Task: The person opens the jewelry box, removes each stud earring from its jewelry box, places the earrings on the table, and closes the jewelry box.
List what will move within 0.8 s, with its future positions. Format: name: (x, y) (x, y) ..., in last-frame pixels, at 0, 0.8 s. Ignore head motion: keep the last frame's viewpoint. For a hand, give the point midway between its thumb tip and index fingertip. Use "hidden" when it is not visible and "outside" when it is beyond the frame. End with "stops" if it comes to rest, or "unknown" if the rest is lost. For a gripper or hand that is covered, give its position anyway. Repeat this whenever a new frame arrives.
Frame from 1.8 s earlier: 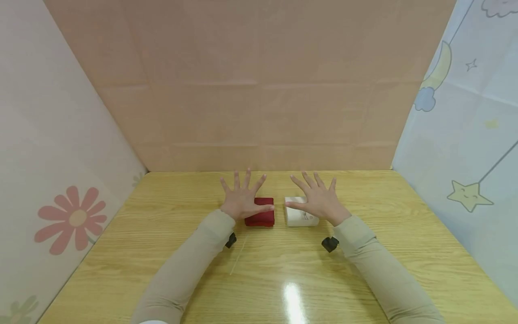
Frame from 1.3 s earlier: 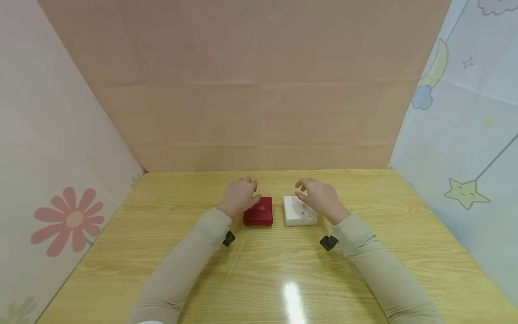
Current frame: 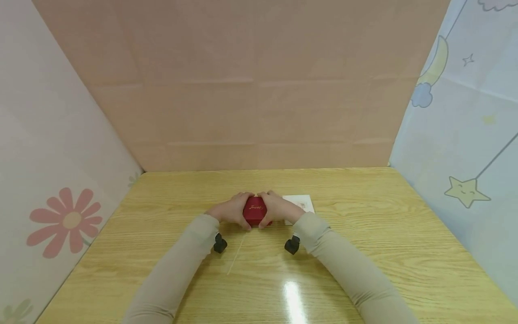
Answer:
red jewelry box base with black insert: (255, 221) (277, 195)
red jewelry box lid with gold lettering: (255, 209) (277, 180)
left hand: (257, 214) (271, 185)
right hand: (261, 211) (283, 184)

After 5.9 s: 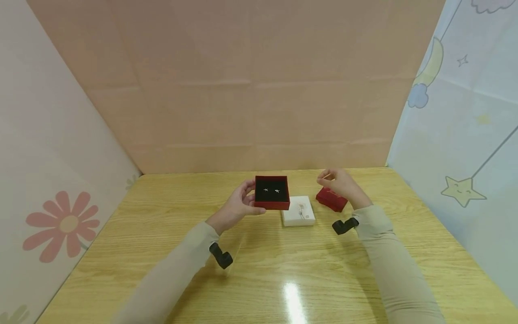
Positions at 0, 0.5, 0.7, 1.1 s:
red jewelry box base with black insert: (272, 193) (265, 225) (264, 232) (261, 235)
small silver stud earring: (277, 191) (270, 225) (268, 231) (266, 235)
small silver stud earring: (265, 190) (261, 222) (259, 227) (257, 231)
left hand: (267, 197) (260, 227) (259, 232) (256, 235)

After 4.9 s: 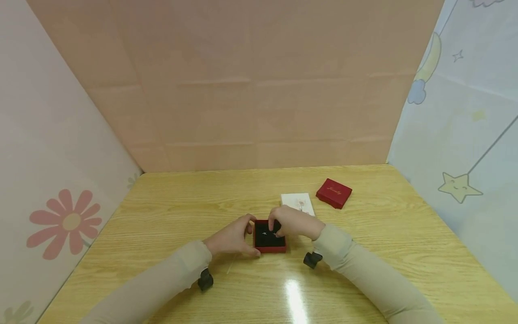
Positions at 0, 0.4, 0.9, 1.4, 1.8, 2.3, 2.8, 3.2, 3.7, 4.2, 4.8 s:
small silver stud earring: (274, 234) (274, 233) (274, 234) (273, 233) (273, 223) (285, 220) (292, 227) (290, 237) (291, 243) stops
right hand: (278, 238) (278, 239) (278, 240) (277, 237) (277, 226) (291, 221) (297, 232) (296, 240) (296, 245) stops

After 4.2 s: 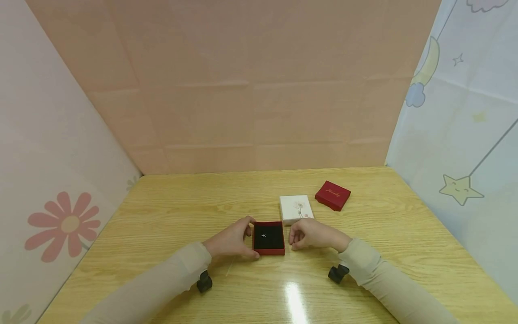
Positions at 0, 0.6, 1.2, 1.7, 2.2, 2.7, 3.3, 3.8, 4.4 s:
small silver stud earring: (264, 236) (264, 236) (264, 236) (264, 236) (264, 236) (263, 236) (264, 238) (267, 226) (288, 231)
right hand: (296, 249) (296, 247) (272, 218) (264, 234) (265, 240) (266, 242) (267, 243) (271, 230) (292, 236)

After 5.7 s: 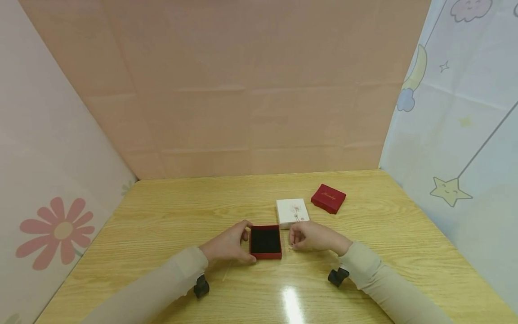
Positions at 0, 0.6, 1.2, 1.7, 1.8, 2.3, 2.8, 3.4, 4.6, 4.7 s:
red jewelry box base with black insert: (265, 242) (265, 242) (266, 243) (265, 242) (266, 243) (266, 242) (261, 224) (264, 208) stops
left hand: (258, 247) (258, 247) (258, 247) (258, 247) (258, 248) (259, 248) (254, 226) (255, 208) stops
right hand: (298, 249) (298, 249) (297, 249) (297, 250) (298, 249) (296, 243) (295, 243) (294, 244) (324, 195) (324, 198)

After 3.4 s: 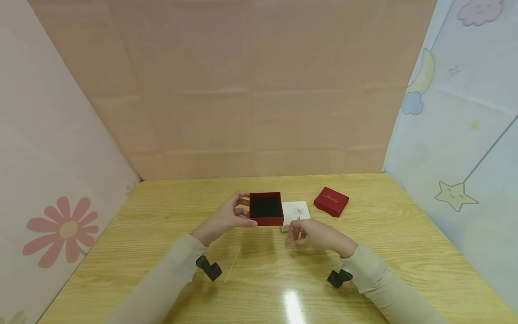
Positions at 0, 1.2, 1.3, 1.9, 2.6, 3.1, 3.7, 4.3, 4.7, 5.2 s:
red jewelry box base with black insert: (266, 209) (268, 212) (268, 211) (267, 210) (270, 221) (269, 222) (268, 222) (262, 210) (256, 196) (256, 205)
red jewelry box lid with gold lettering: (331, 201) (331, 201) (327, 202) (311, 182) (268, 199) (267, 204) (267, 205) (261, 195) (256, 184) (256, 195)
left hand: (258, 209) (260, 211) (260, 211) (260, 210) (262, 210) (261, 211) (260, 209) (254, 198) (251, 187) (251, 199)
right hand: (296, 246) (327, 198) (327, 200) (312, 180) (266, 204) (264, 211) (264, 212) (264, 203) (259, 189) (259, 200)

